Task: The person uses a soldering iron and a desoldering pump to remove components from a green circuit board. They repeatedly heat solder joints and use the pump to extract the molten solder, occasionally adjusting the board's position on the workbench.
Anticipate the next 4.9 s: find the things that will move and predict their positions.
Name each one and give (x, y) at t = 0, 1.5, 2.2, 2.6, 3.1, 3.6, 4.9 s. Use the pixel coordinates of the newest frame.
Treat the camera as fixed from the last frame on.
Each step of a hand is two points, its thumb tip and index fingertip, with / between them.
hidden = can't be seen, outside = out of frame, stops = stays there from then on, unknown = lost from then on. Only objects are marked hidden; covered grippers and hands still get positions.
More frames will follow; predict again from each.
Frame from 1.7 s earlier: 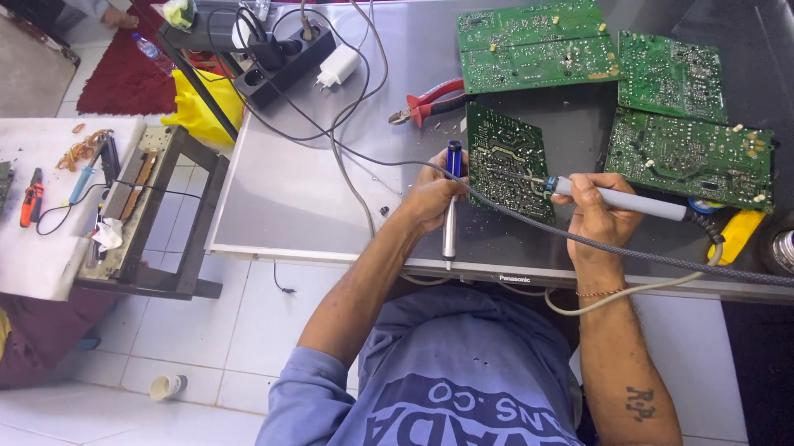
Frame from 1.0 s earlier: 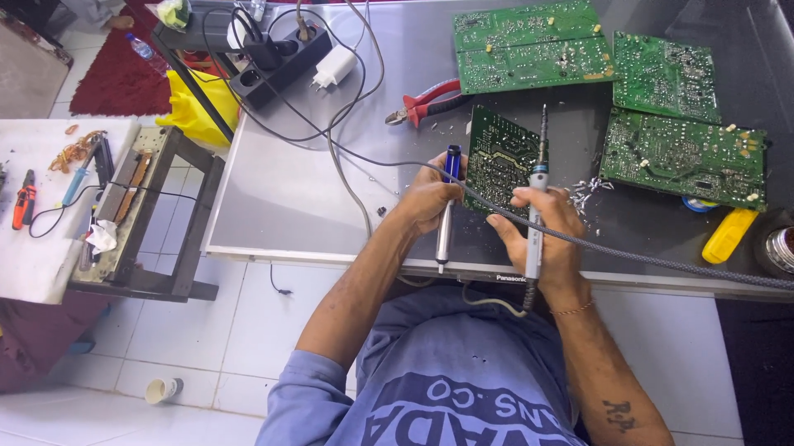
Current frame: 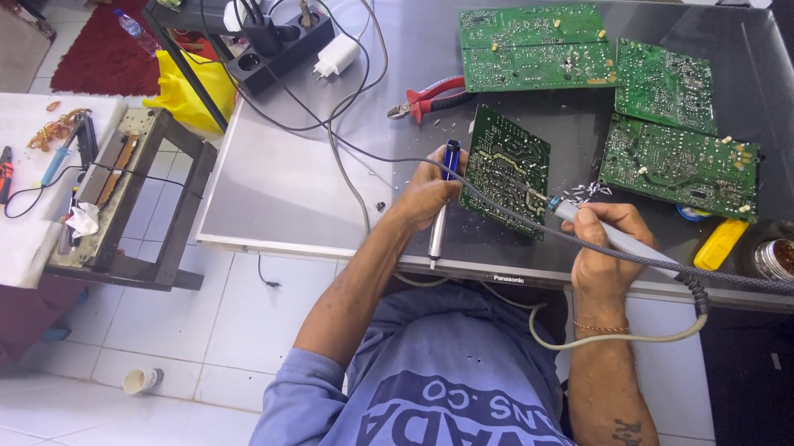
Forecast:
grey soldering iron: (602, 232) (594, 227) (594, 227) (593, 227) (603, 224) (547, 220) (546, 223)
left hand: (462, 194)/(466, 165) (466, 198)/(471, 169) (472, 198)/(471, 173) (471, 197)/(471, 172) (456, 190)/(464, 165) (488, 195)/(482, 173) (493, 188)/(490, 180)
right hand: (584, 212)/(586, 208) (565, 204)/(571, 203) (566, 206)/(569, 208) (567, 207)/(571, 208) (593, 220)/(599, 185) (493, 223)/(533, 198) (501, 217)/(539, 195)

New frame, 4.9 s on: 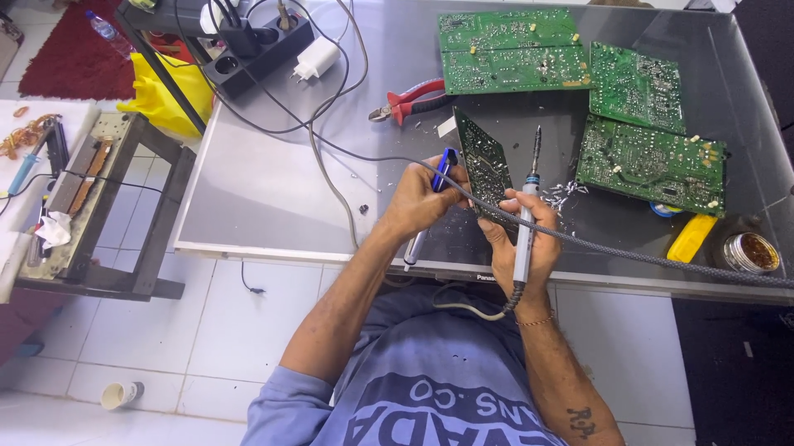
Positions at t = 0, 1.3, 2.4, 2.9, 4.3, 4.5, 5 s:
grey soldering iron: (526, 223) (517, 217) (595, 212) (591, 219) (597, 220) (596, 221) (611, 165)
blue and silver desoldering pump: (429, 207) (410, 202) (386, 139) (391, 137) (425, 113) (426, 110) (422, 121)
left hand: (475, 189)/(471, 181) (452, 175)/(447, 171) (382, 87)/(391, 82) (420, 122)/(413, 112) (430, 79)/(417, 28) (425, 68)/(424, 50) (428, 95)/(411, 82)
right hand: (482, 218)/(519, 196) (471, 222)/(509, 191) (598, 200)/(582, 192) (585, 201)/(573, 206) (595, 203)/(585, 188) (574, 202)/(576, 190) (582, 146)/(582, 144)

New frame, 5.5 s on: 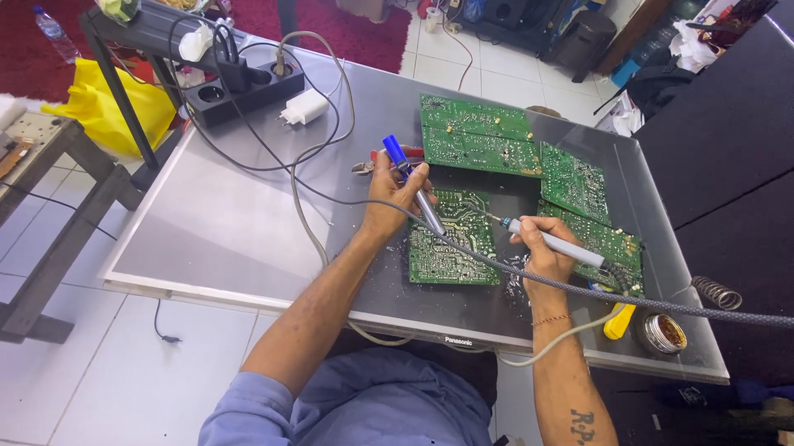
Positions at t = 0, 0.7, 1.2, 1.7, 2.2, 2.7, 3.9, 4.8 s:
grey soldering iron: (552, 242) (548, 241) (554, 243) (550, 254) (541, 255) stops
right hand: (525, 221)/(526, 217) (522, 220)/(521, 218) (528, 225)/(527, 226) (519, 243)/(521, 241) (513, 242)/(514, 239) stops

